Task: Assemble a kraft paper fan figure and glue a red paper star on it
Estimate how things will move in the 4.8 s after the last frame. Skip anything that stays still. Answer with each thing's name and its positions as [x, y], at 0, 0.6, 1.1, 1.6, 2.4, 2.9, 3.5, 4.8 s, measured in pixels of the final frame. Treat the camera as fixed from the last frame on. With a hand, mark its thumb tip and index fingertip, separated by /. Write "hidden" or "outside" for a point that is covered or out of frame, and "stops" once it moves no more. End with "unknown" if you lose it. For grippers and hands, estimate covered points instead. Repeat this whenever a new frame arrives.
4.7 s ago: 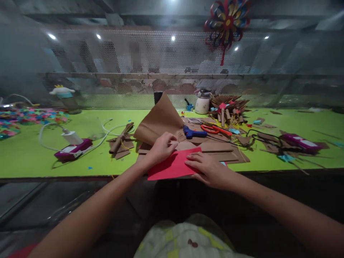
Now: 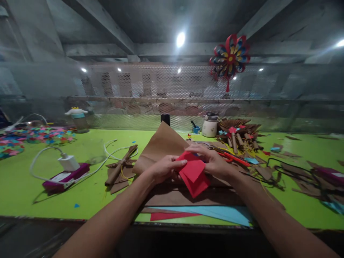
red paper piece: [193, 173] [191, 158] [178, 141] [184, 141] [183, 149] [177, 144] [180, 147] [183, 153]
left hand: [186, 163]/[191, 165] [177, 144]/[197, 170] [180, 146]/[187, 144] [181, 147]/[192, 146] [189, 158]/[195, 158] [185, 154]/[190, 153] [186, 156]/[189, 157] [186, 153]/[185, 147]
right hand: [194, 166]/[187, 152] [198, 156]/[192, 153] [193, 162]/[192, 163] [192, 157]/[191, 163] [192, 155]/[193, 155] [190, 158]/[191, 165] [190, 159]/[191, 165] [190, 159]/[196, 170]

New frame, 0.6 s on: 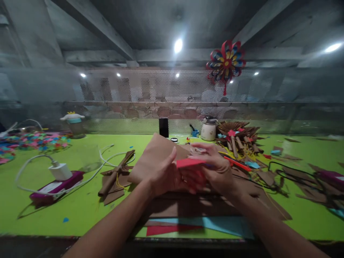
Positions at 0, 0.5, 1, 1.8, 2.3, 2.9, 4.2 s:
red paper piece: [190, 165] [176, 146] [182, 147] [182, 154] [175, 150] [178, 153] [181, 159]
left hand: [175, 150]/[197, 178] [178, 152]/[186, 149] [179, 152]/[191, 152] [188, 164]/[194, 164] [184, 160]/[189, 159] [185, 163]/[187, 163] [184, 160]/[183, 153]
right hand: [197, 163]/[190, 159] [192, 169]/[190, 170] [191, 163]/[190, 169] [191, 161]/[192, 160] [189, 165]/[190, 171] [189, 165]/[190, 172] [188, 165]/[195, 177]

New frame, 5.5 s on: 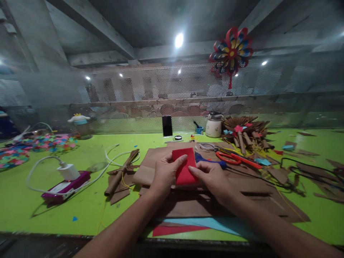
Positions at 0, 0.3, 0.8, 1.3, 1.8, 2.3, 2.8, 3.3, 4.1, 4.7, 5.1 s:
red paper piece: [184, 166] [184, 167] [185, 166] [184, 165] [185, 164] [194, 150] [191, 149] [189, 151] [190, 159] [189, 156] [188, 157]
left hand: [186, 157]/[185, 154] [186, 156]/[185, 154] [186, 156]/[186, 156] [185, 154]/[184, 153] [183, 152]/[184, 151] [198, 169]/[198, 175] [195, 167]/[197, 173] [189, 158]/[194, 161] unknown
right hand: [190, 168]/[193, 176] [190, 168]/[194, 177] [190, 169]/[195, 177] [187, 178]/[183, 176] [187, 177]/[186, 179] [195, 164]/[196, 169] [196, 166]/[192, 169] [195, 167]/[203, 174] [202, 169]/[192, 164] [199, 165]/[194, 163] [198, 166]/[194, 164]

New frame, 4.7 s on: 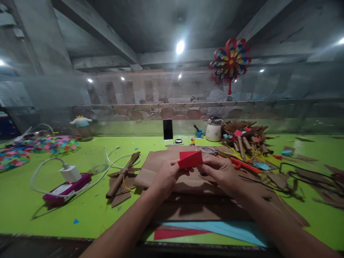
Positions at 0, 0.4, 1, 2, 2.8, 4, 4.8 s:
red paper piece: [190, 159] [189, 160] [193, 159] [192, 162] [195, 162] [191, 161] [199, 184]
left hand: [190, 164]/[194, 166] [188, 160]/[193, 165] [188, 160]/[196, 156] [188, 156]/[193, 156] [196, 172]/[196, 165] [194, 171]/[191, 172] [197, 181]/[195, 185]
right hand: [200, 168]/[196, 166] [200, 169]/[196, 167] [200, 162]/[201, 168] [198, 162]/[201, 163] [196, 168]/[195, 170] [198, 165]/[204, 172] [196, 174]/[197, 177]

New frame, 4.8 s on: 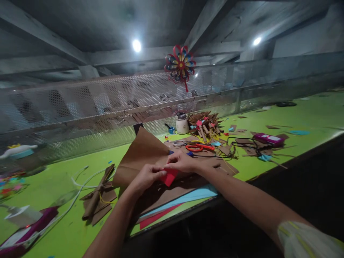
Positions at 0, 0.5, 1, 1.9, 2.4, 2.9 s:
red paper piece: [169, 176] [157, 160] [149, 160] [152, 160] stops
scissors with red and yellow handles: [193, 148] [193, 148] [193, 148] [189, 146] [187, 144] [204, 135]
left hand: [167, 174]/[167, 178] [158, 164]/[159, 166] [151, 161]/[151, 159] [154, 162]/[153, 159] stops
right hand: [166, 169]/[167, 171] [182, 134]/[183, 140] unknown

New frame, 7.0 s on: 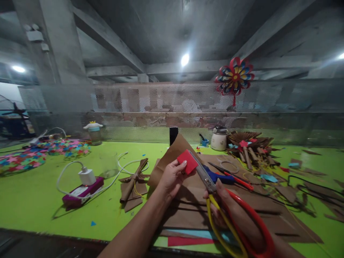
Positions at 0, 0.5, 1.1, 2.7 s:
red paper piece: [188, 162] [191, 165] [209, 191] [184, 160]
scissors with red and yellow handles: [219, 196] [219, 196] [220, 173] hidden
left hand: [187, 163]/[190, 159] [189, 165]/[192, 162] [209, 189]/[212, 191] [184, 163]/[184, 158]
right hand: [215, 183]/[203, 196] [214, 181]/[203, 193] [213, 178]/[211, 169] unknown

